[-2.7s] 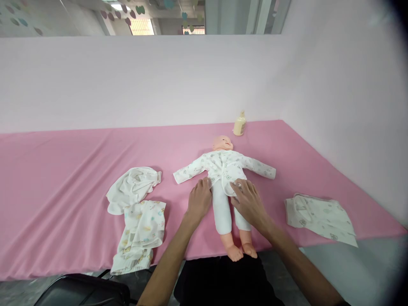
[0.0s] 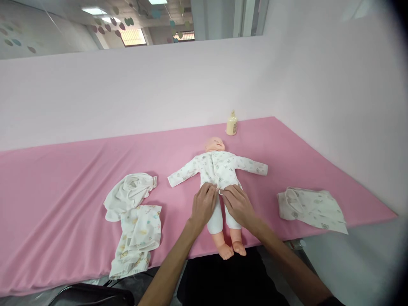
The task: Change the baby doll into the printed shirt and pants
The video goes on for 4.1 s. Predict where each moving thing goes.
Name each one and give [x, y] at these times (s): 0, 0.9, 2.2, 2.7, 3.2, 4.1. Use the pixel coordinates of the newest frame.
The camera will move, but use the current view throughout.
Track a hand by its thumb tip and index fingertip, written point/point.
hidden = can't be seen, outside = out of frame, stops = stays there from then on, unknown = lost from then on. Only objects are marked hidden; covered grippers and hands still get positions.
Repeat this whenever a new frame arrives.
printed baby pants: [312, 208] [310, 203] [319, 201] outside [285, 292] outside
left hand: [215, 191]/[217, 193] [208, 199]/[203, 189] [189, 217]/[189, 209] [305, 283]/[292, 234] [262, 280]/[247, 254] [221, 293]/[214, 292]
right hand: [227, 195]/[219, 195] [298, 214]/[299, 198] [330, 196]/[328, 193] unknown

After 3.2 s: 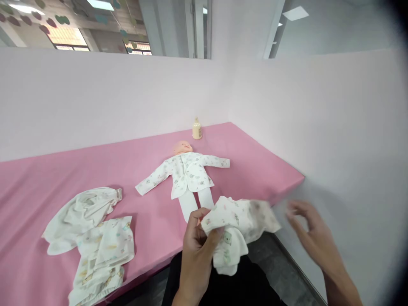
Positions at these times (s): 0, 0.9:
printed baby pants: [237, 225] [239, 252]
left hand: [223, 223]/[214, 217] [198, 250]/[193, 257]
right hand: [288, 221]/[289, 207] [282, 216]/[284, 223]

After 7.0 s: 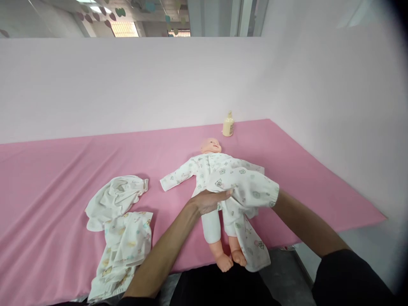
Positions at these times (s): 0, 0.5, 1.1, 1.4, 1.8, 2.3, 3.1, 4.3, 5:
printed baby pants: [244, 194] [235, 197] [242, 214] [233, 215] [234, 285] [226, 286] [218, 287] [188, 259] [190, 261]
baby doll: [217, 212] [217, 212] [217, 212] [217, 212] [217, 212] [217, 212] [215, 201] [211, 200] [211, 199]
left hand: [233, 192]/[237, 193] [215, 172]/[225, 170] [235, 193]/[239, 186] [208, 192]/[214, 200] [200, 275]/[204, 282] unknown

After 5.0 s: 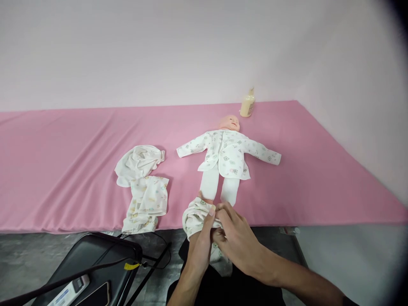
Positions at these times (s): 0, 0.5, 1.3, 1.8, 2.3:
printed baby pants: [199, 218] [198, 214] [213, 207] [214, 213] [223, 224]
left hand: [211, 210]/[210, 204] [208, 207]/[212, 210] [200, 205]/[199, 193] [199, 196]/[196, 188] [232, 229]/[242, 217]
right hand: [221, 228]/[213, 223] [216, 216]/[208, 206] [220, 200]/[214, 189] [229, 229]/[230, 219] [236, 223]/[232, 222]

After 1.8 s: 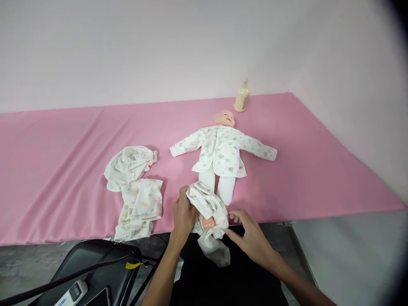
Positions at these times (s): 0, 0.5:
printed baby pants: [210, 214] [220, 227]
left hand: [195, 197]/[191, 190] [229, 233]/[239, 219]
right hand: [227, 230]/[227, 219] [233, 225]/[229, 224]

